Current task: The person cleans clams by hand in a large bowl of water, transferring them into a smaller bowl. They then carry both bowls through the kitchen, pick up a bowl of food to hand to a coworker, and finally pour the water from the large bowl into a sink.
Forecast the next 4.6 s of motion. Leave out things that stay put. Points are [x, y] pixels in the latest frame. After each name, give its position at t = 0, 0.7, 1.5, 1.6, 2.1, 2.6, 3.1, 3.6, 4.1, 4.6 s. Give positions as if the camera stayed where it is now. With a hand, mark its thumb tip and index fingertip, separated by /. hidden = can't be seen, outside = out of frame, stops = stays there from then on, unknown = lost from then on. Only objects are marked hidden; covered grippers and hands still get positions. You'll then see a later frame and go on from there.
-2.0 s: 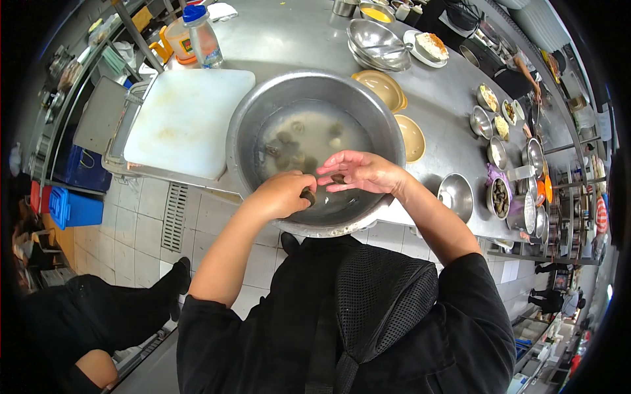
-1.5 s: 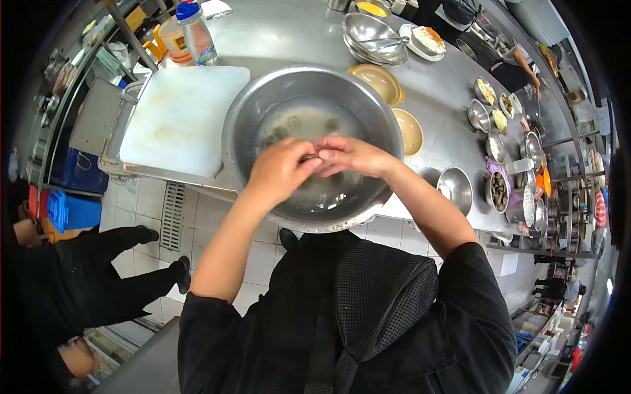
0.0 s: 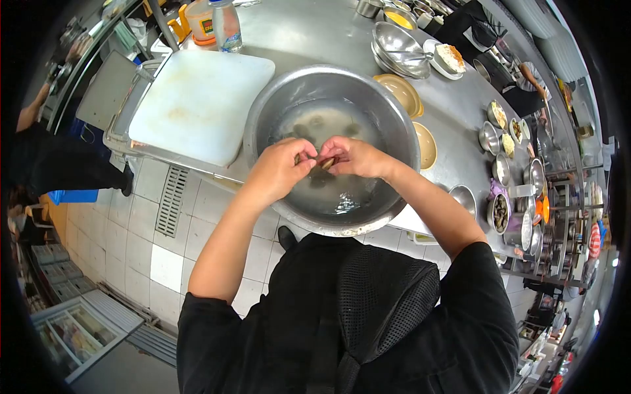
handful of clams: [300, 159] [267, 155] [264, 138] [263, 139] [276, 142] [312, 163] [265, 144] [258, 155] [288, 150] [269, 128]
left hand: [313, 164]/[313, 153] [277, 133]/[277, 125] [289, 131]/[286, 128] [288, 133]/[285, 129] [298, 141]/[295, 138] [321, 172]/[321, 151] [260, 120]/[279, 120] [265, 128]/[266, 128] [307, 152]/[296, 149] [267, 94]/[278, 110]
right hand: [332, 173]/[320, 155] [317, 171]/[309, 159] [322, 157]/[317, 145] [318, 157]/[314, 146] [316, 169]/[313, 160] [331, 143]/[320, 148] [312, 158]/[303, 149] [312, 163]/[305, 151] [321, 169]/[319, 150] [309, 99]/[303, 93]

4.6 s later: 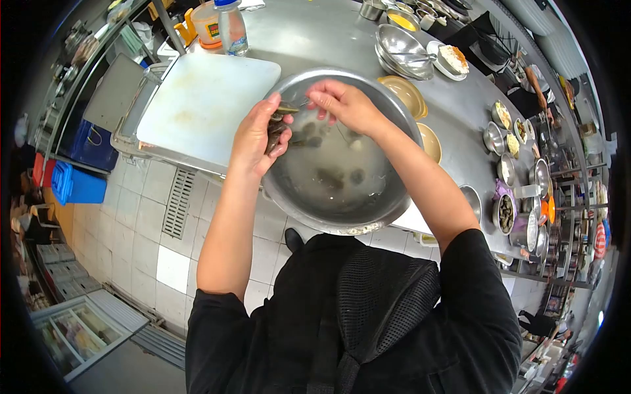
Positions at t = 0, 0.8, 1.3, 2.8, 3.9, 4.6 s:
handful of clams: [276, 128] [276, 136] [303, 148] [287, 134] [264, 130] [263, 129]
left hand: [274, 95]/[284, 111] [272, 113]/[276, 112] [321, 153]/[302, 142] [307, 135]/[301, 133] [287, 129]/[276, 118] [286, 127]/[275, 116]
right hand: [314, 100]/[309, 95] [329, 121]/[327, 129] [337, 121]/[333, 129] [329, 145]/[321, 143] [327, 149]/[325, 143] [324, 143]/[318, 135]

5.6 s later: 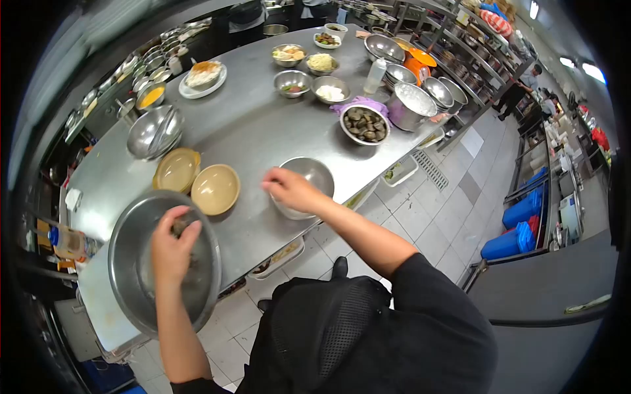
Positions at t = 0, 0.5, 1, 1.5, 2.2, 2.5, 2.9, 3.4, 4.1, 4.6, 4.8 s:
handful of clams: [180, 227] [369, 110] hidden hidden hidden hidden hidden hidden hidden hidden hidden
left hand: [194, 223]/[185, 212] [377, 111]/[369, 105] [358, 98]/[358, 95] [349, 73]/[343, 73] [473, 130]/[468, 127] [479, 110]/[476, 107] [455, 91]/[452, 89] [449, 91]/[445, 98] [451, 75]/[453, 82] [468, 155]/[468, 161] [461, 148]/[466, 157]
right hand: [264, 187]/[268, 186] [395, 113]/[394, 113] [371, 116]/[375, 101] [430, 125]/[428, 111] [461, 97]/[458, 89] [445, 100]/[442, 94] [449, 96]/[444, 95] [454, 77]/[454, 79] [418, 56]/[418, 57] [382, 36]/[378, 34] [365, 25]/[360, 24]

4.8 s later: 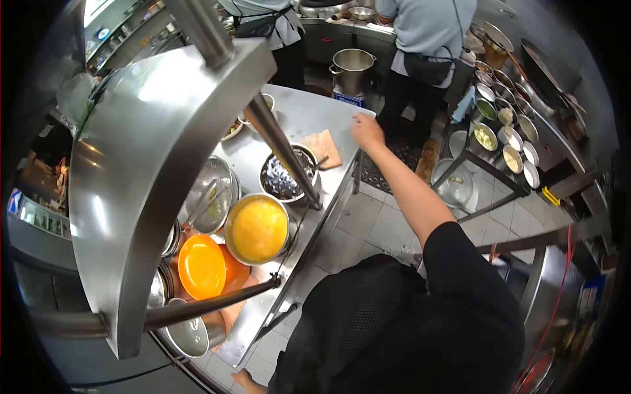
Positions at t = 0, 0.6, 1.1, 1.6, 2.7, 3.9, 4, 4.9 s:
round white bowl of stir-fry: [260, 107] [265, 111] [353, 141] [353, 211] [323, 331] [323, 384] [324, 383] outside
square white dish of stir-fry: [233, 128] [233, 128] [233, 128] [233, 128] [331, 98] hidden hidden hidden
left hand: [243, 369]/[229, 371] [303, 339]/[306, 337] [351, 170]/[347, 168] [361, 226]/[351, 224] [337, 337]/[333, 337] [335, 393]/[330, 393] [334, 393]/[330, 392] outside
right hand: [353, 125]/[353, 117] [279, 100]/[279, 102] [347, 119]/[347, 120] [315, 150]/[321, 152] [347, 91]/[343, 92] [311, 247]/[307, 243] [303, 258]/[298, 255] [248, 343]/[245, 340]

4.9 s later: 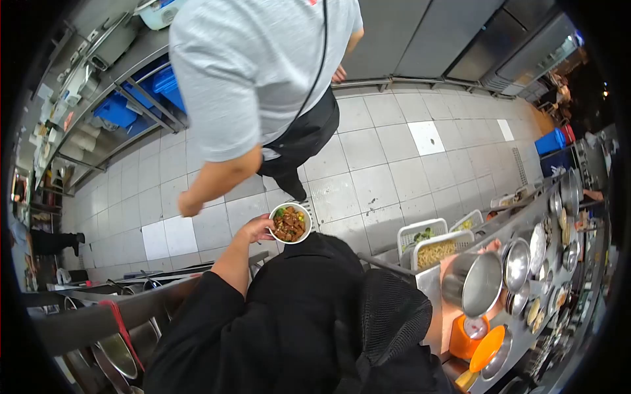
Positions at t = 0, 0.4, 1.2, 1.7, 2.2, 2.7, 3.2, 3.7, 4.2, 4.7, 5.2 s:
round white bowl of stir-fry: [290, 224] [262, 204] [202, 180] [129, 183] [129, 183] hidden hidden hidden hidden hidden hidden
square white dish of stir-fry: hidden hidden [285, 130] [242, 108] [169, 85] [152, 86] [139, 81] [135, 71] [126, 82] [86, 118] hidden
left hand: [273, 227]/[277, 218] [246, 208]/[249, 199] [194, 190]/[193, 185] [168, 215]/[180, 216] [190, 192]/[196, 199] [200, 200]/[208, 206] [199, 198]/[207, 201] [226, 155]/[234, 156] [245, 149]/[253, 150] [286, 128]/[292, 127] [363, 109]/[361, 107]
right hand: [403, 267]/[404, 260] [386, 216]/[385, 209] [318, 136]/[311, 134] [276, 114]/[272, 115] [203, 84]/[201, 88] [181, 82]/[179, 87] [163, 76]/[162, 80] [150, 67]/[149, 72] [135, 75]/[137, 80] [113, 102]/[119, 107] [220, 173]/[221, 170]

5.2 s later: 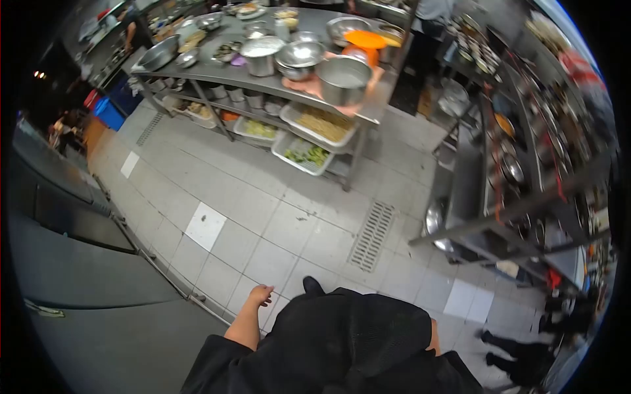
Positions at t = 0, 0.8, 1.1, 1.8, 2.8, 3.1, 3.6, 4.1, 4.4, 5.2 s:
single dark clam: hidden [188, 62] [188, 62] [187, 50] [164, 47] [161, 48] [144, 52] [147, 60] stops
small steel bowl: [187, 58] [187, 58] [187, 58] [190, 46] [168, 41] [166, 41] [147, 47] [147, 55] stops
handful of clams: hidden hidden hidden hidden hidden hidden hidden hidden [159, 65] [157, 51]
left hand: [273, 285]/[270, 290] [203, 242]/[206, 249] [177, 206]/[178, 213] [134, 66]/[136, 71] [165, 40]/[167, 43] [160, 39]/[161, 41] [140, 48]/[140, 51] [145, 50]/[149, 46] [153, 67]/[163, 61] [155, 51]/[160, 51]
right hand: [423, 315]/[419, 319] [207, 96]/[207, 98] [189, 67]/[190, 68] [197, 45]/[197, 46] [170, 37]/[170, 35] [171, 40]/[173, 42] [158, 61]/[168, 59] [157, 70]/[164, 64] [154, 70]/[163, 64] [151, 51]/[161, 47]

